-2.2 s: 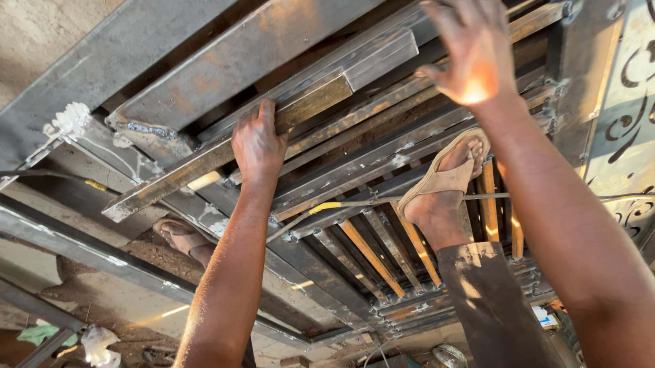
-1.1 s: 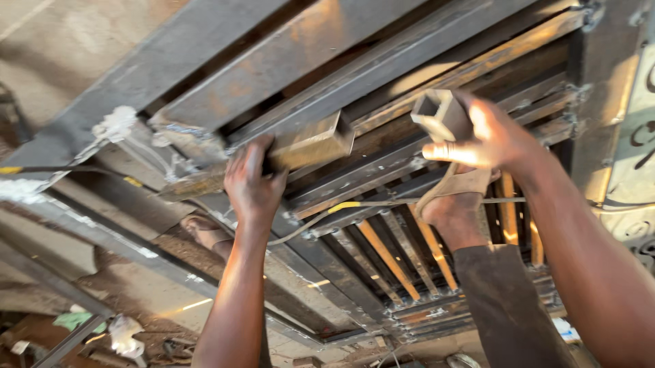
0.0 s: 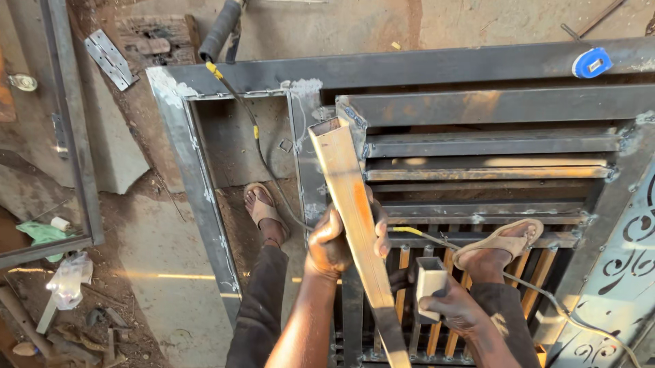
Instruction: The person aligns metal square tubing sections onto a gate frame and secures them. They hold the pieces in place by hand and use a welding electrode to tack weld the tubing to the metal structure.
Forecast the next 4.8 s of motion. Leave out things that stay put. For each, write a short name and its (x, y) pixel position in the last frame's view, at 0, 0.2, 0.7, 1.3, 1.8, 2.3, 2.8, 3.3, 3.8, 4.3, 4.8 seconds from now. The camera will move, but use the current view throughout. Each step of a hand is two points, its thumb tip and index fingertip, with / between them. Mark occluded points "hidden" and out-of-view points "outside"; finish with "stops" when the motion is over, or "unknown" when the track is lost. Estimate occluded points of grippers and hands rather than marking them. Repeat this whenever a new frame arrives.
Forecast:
long rusty square steel tube: (362, 240) (365, 239) (393, 218) (408, 168) (398, 150) (395, 149) (400, 146) (395, 145) (398, 142) (386, 148) (383, 149)
short grey square steel tube: (431, 289) (405, 283) (411, 263) (476, 257) (489, 269) (486, 270) (484, 211) (484, 147) stops
left hand: (327, 215)/(368, 199) (334, 209)/(375, 197) (411, 187)/(365, 167) (415, 169)/(426, 153) (415, 151)/(434, 130) (421, 147)/(437, 129) (356, 169)/(357, 136) (314, 161)/(319, 143) (321, 160)/(325, 132) (400, 144)/(404, 138) (398, 144)/(402, 139)
right hand: (419, 302)/(414, 270) (386, 313)/(394, 271) (384, 276)/(399, 253) (452, 256)/(466, 249) (467, 268)/(478, 262) (462, 270)/(477, 264) (481, 214)/(493, 198) (484, 153)/(481, 130) stops

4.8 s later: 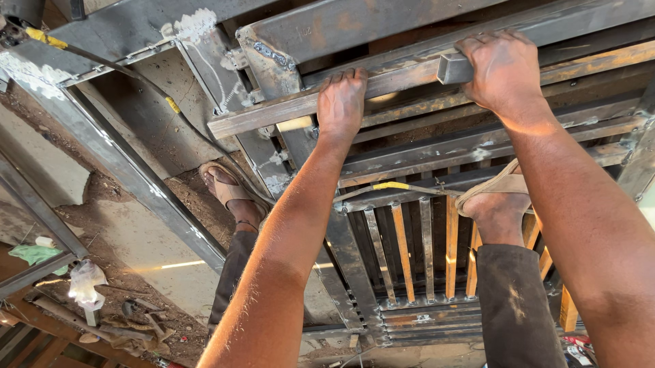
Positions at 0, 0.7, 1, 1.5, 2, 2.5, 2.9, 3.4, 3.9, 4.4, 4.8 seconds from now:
short grey square steel tube: (467, 67) (517, 60) (543, 48) (507, 55) (521, 48) (545, 38) (589, 67) (575, 70) (570, 74) (531, 47) (522, 46)
left hand: (352, 86)/(357, 78) (380, 100)/(378, 56) (378, 97)/(382, 69) (381, 103)/(381, 71) (375, 100)/(380, 66) (379, 99)/(383, 66) (376, 99)/(383, 66) (376, 100)/(383, 66) (378, 99)/(384, 66) (383, 98)/(385, 65) (383, 98)/(385, 64)
right hand: (468, 81)/(464, 47) (518, 78)/(525, 43) (554, 63)/(544, 33) (519, 57)/(501, 36) (611, 60)/outside (534, 65)/(546, 24) (600, 89)/(561, 65) (551, 106)/(555, 56) (549, 106)/(563, 56) (543, 53)/(525, 26) (509, 61)/(499, 34)

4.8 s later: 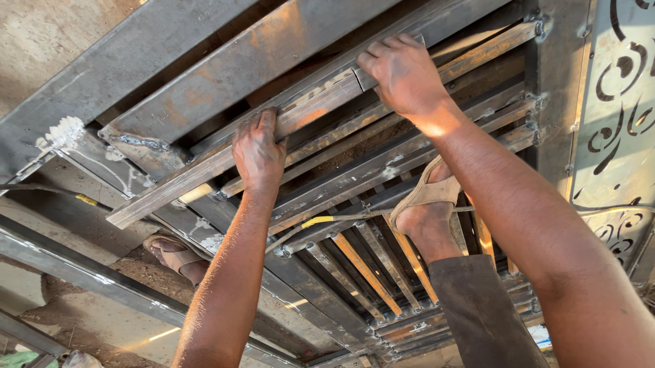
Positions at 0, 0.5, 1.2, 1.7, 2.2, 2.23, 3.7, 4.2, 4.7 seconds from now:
right hand: (384, 77)/(364, 57) (366, 94)/(356, 60) (365, 96)/(354, 65) (367, 96)/(356, 64) (421, 73)/(415, 29) (424, 72)/(417, 29) (424, 64)/(420, 29) (398, 84)/(390, 28) (372, 89)/(354, 60)

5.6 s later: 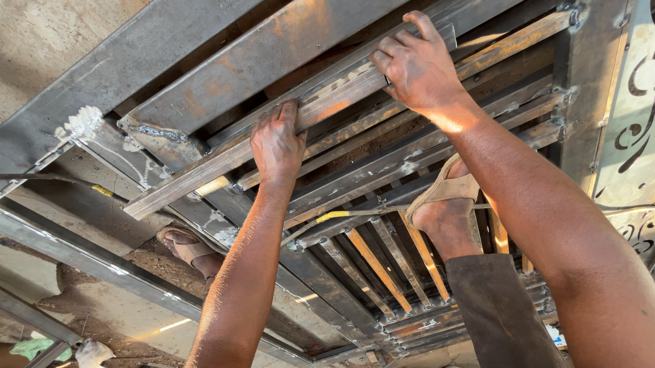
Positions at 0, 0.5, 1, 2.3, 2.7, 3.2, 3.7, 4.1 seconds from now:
long rusty square steel tube: (256, 141) (272, 141) (261, 143) (259, 144) (259, 144) (256, 144) (257, 143) (265, 135)
left hand: (305, 133)/(291, 105) (309, 133)/(298, 106) (307, 135)/(295, 106) (307, 133)/(294, 104) (306, 133)/(294, 104) (305, 134)/(293, 105) (306, 134)/(292, 105) (228, 141)/(191, 104)
right hand: (390, 86)/(375, 54) (396, 90)/(382, 54) (408, 81)/(392, 46) (393, 88)/(382, 59) (392, 91)/(381, 60) (449, 65)/(448, 26) (452, 57)/(448, 26) (432, 113)/(468, 46)

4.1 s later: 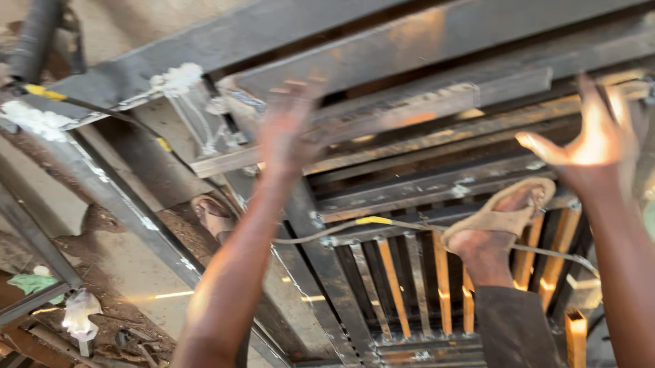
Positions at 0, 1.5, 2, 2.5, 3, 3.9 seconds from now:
welding electrode holder with rod and cable: (37, 36) (468, 251) (542, 249) (484, 233) (479, 225) (487, 221)
left hand: (319, 125)/(303, 82) (416, 294)/(411, 261) (376, 149)/(377, 110) (369, 133)/(367, 112) stops
right hand: (523, 147)/(583, 93) (411, 275)/(439, 247) (481, 271)/(540, 244) (446, 254)/(493, 237) (445, 245)/(491, 226) (448, 241)/(495, 224)

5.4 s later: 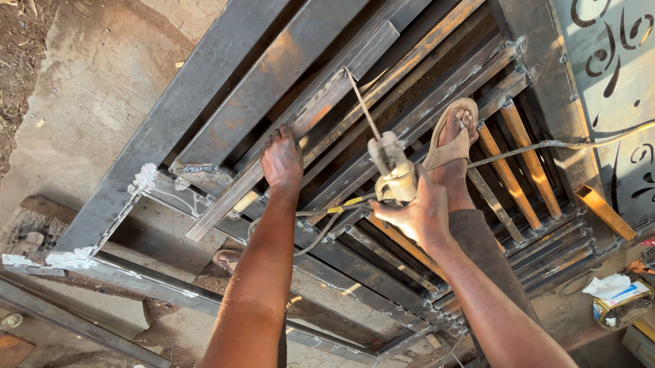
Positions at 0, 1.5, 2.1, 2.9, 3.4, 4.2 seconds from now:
long rusty square steel tube: (270, 155) (279, 157) (275, 142) (270, 142) (269, 137) (274, 146)
short grey square steel tube: (372, 49) (372, 49) (355, 50) (358, 53) (360, 48) (378, 48)
welding electrode holder with rod and cable: (394, 172) (566, 242) (551, 211) (553, 211) (548, 208) (559, 208)
left hand: (294, 146)/(281, 127) (328, 128)/(303, 99) (352, 72)/(330, 45) (343, 75)/(334, 50) (349, 66)/(337, 43) (362, 79)/(330, 30)
right hand: (370, 206)/(398, 169) (508, 233)/(545, 240) (490, 216)/(518, 210) (492, 217)/(520, 211) (488, 217)/(515, 211) (501, 216)/(531, 204)

